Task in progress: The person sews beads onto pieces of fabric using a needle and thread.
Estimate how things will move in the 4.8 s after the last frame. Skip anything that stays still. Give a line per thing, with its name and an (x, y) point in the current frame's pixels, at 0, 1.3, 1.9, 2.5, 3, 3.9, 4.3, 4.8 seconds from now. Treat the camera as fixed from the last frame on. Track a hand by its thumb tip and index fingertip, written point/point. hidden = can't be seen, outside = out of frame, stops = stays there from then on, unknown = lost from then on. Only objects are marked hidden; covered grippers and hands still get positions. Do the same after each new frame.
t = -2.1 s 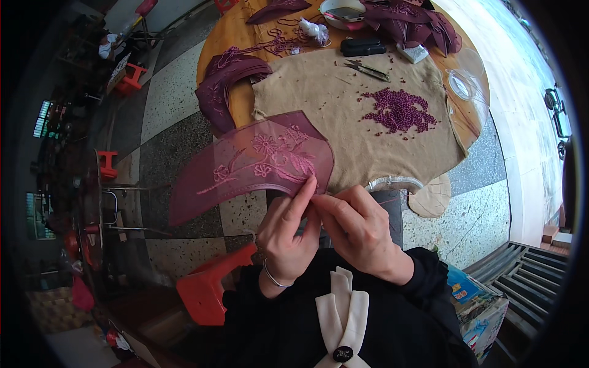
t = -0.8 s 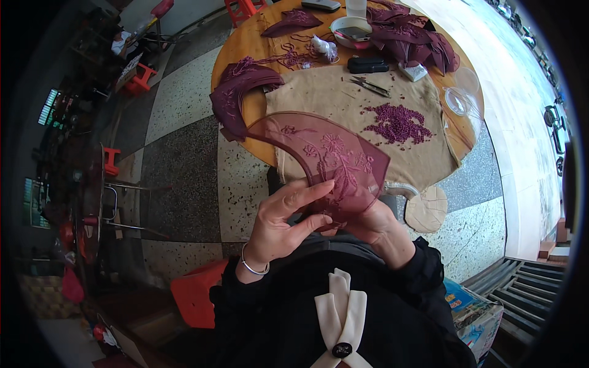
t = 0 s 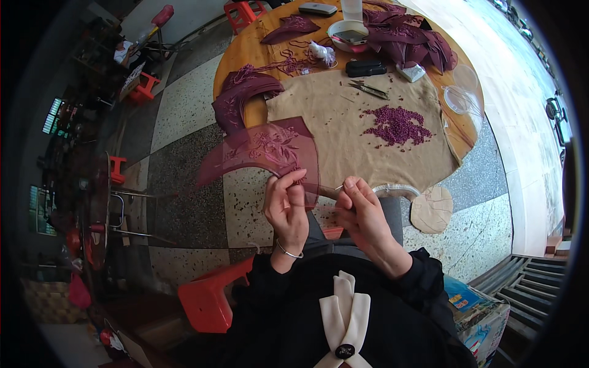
embroidered maroon mesh fabric piece: (274, 155) (272, 157) (218, 175) (288, 168) (289, 168) (315, 179) (290, 172) (285, 177)
sewing needle with thread: (340, 188) (503, 201) (533, 224) (317, 201) (339, 286) (456, 158) (487, 165) (466, 178)
left hand: (305, 185)/(300, 172) (203, 205)/(273, 162) (175, 213)/(233, 175) (324, 212)/(308, 173) (319, 208)/(297, 168) (329, 235)/(313, 178) (314, 219)/(295, 171) (290, 195)/(283, 172)
right hand: (351, 178)/(346, 187) (509, 206)/(509, 203) (525, 220)/(525, 221) (325, 209)/(325, 189) (348, 278)/(342, 271) (463, 157)/(454, 157) (490, 166)/(482, 167) (474, 176)/(465, 181)

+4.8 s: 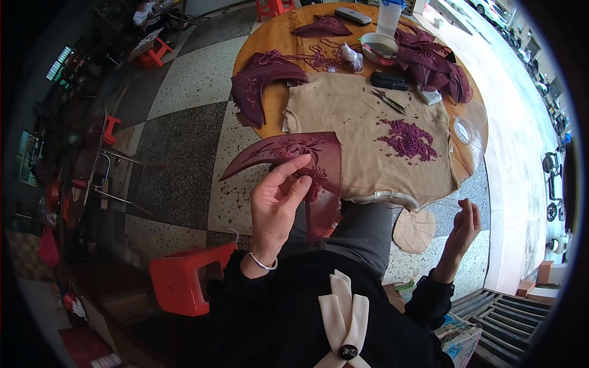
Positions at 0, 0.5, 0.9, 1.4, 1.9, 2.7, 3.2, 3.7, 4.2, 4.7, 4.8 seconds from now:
embroidered maroon mesh fabric piece: (306, 161) (311, 165) (342, 182) (346, 183) (349, 184) (294, 169) (209, 167) (173, 152) (332, 155) (342, 192) (329, 192)
sewing needle with thread: (462, 201) (475, 197) hidden hidden hidden (497, 200) hidden hidden hidden hidden hidden
left hand: (307, 179)/(303, 156) (319, 190)/(315, 162) (341, 214)/(343, 180) unknown
right hand: (469, 200)/(460, 204) (468, 200)/(463, 196) (352, 216)/(350, 206) (354, 220)/(349, 207) (355, 218)/(351, 205) (493, 218)/(492, 199) (520, 295)/(523, 291) (527, 277)/(533, 271) (372, 177)/(365, 174) (374, 185)/(367, 186) (365, 181)/(360, 184)

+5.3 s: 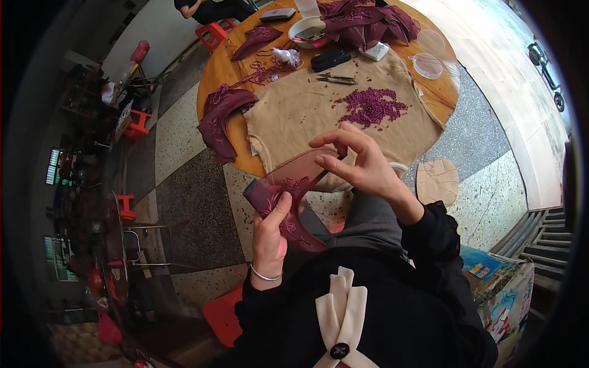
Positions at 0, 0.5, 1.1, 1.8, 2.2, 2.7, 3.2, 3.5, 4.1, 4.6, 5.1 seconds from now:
embroidered maroon mesh fabric piece: (285, 191) (282, 196) (286, 192) (281, 194) (286, 192) (300, 196) (299, 197) (300, 200) (299, 196) (297, 195) (291, 189)
sewing needle with thread: (318, 147) (307, 183) (321, 188) (327, 195) (330, 198) (344, 186) (333, 188) (325, 192) (332, 192) (333, 203) (385, 158)
left hand: (290, 192)/(287, 179) (292, 199)/(291, 197) (284, 198)/(291, 192) (281, 197)/(284, 179) (287, 196)/(290, 186) (305, 199)/(302, 197) (310, 199)/(302, 196) (316, 200)/(307, 197) (310, 197)/(301, 196) (295, 197)/(299, 199) (294, 192)/(300, 193)
right hand: (320, 163)/(321, 149) (318, 187)/(314, 179) (323, 190)/(326, 171) (323, 214)/(323, 208) (334, 201)/(335, 204) (350, 198)/(346, 201) (336, 191)/(337, 181) (330, 193)/(331, 189) (333, 195)/(338, 180) (336, 204)/(342, 213) (387, 160)/(383, 159)

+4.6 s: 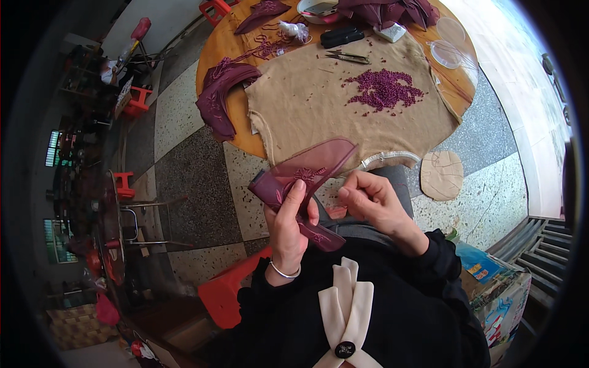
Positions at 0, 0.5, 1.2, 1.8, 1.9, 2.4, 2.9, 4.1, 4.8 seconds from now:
embroidered maroon mesh fabric piece: (300, 180) (293, 172) (294, 154) (296, 150) (296, 150) (294, 151) (292, 154) (294, 155) (293, 167)
sewing needle with thread: (340, 191) (398, 145) (385, 112) (384, 110) (382, 111) (378, 106) (375, 108) (380, 99) (313, 165)
left hand: (298, 182)/(302, 184) (297, 175)/(303, 177) (295, 163)/(294, 159) (295, 157)/(295, 156) (296, 157)/(296, 156) (293, 158)/(297, 159) (291, 159)/(295, 159) (294, 162)/(297, 161) (300, 174)/(299, 163)
right hand: (342, 193)/(348, 203) (400, 149)/(396, 146) (393, 116)/(393, 109) (391, 114)/(391, 108) (390, 115)/(390, 108) (387, 113)/(384, 103) (383, 113)/(383, 107) (388, 107)/(384, 99) (327, 174)/(322, 164)

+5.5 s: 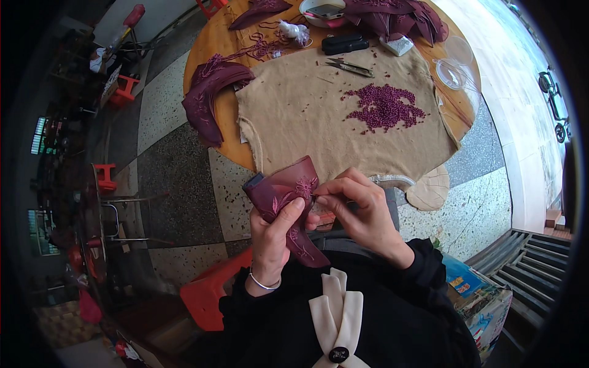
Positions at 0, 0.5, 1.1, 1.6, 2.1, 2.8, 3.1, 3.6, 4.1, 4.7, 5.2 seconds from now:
embroidered maroon mesh fabric piece: (287, 195) (289, 198) (291, 198) (289, 200) (165, 204) (196, 189) (245, 183) (249, 183) (275, 184) (277, 189) (283, 189)
sewing needle with thread: (313, 194) (319, 200) (318, 199) (311, 194) (543, 196) (411, 147) (376, 134) (368, 133) (302, 194) (296, 192) (304, 189)
left hand: (298, 201)/(298, 189) (304, 200)/(309, 199) (307, 203)/(313, 200) (303, 204)/(303, 199) (167, 205)/(161, 203) (193, 197)/(185, 190) (244, 195)/(232, 178) (252, 190)/(239, 176) (277, 193)/(271, 187) (283, 197)/(278, 191) (290, 192)/(289, 183)
right hand: (325, 198)/(321, 190) (327, 202)/(321, 197) (324, 204)/(320, 199) (321, 211)/(318, 204) (547, 206)/(545, 197) (417, 156)/(416, 147) (384, 140)/(384, 135) (380, 139)/(378, 133) (315, 203)/(313, 193) (314, 206)/(308, 193) (313, 199)/(312, 189)

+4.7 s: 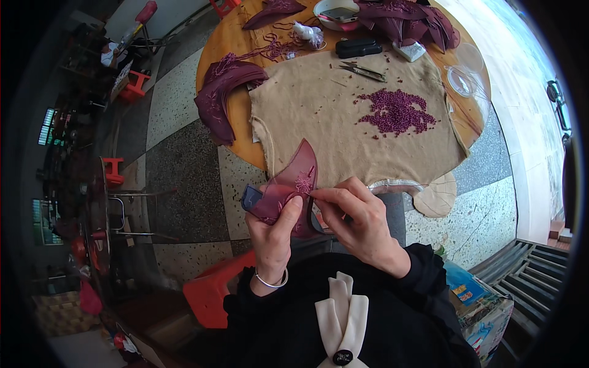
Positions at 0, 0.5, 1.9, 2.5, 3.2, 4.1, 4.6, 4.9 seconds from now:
embroidered maroon mesh fabric piece: (289, 190) (295, 190) (302, 195) (264, 183) (147, 216) (245, 216) (242, 222) (249, 217)
sewing needle with thread: (307, 193) (316, 190) (326, 194) (435, 146) (545, 235) (389, 136) (380, 128) (399, 134)
left hand: (295, 197)/(289, 191) (302, 193)/(301, 184) (315, 197)/(315, 181) (283, 198)/(277, 199) (161, 215)/(154, 218) (244, 210)/(235, 202) (227, 209)/(228, 206) (226, 211)/(225, 204)
right hand: (324, 208)/(320, 194) (324, 201)/(323, 190) (331, 198)/(329, 192) (437, 156)/(428, 155) (546, 232)/(545, 231) (397, 142)/(397, 139) (392, 145)/(385, 132) (402, 142)/(400, 138)

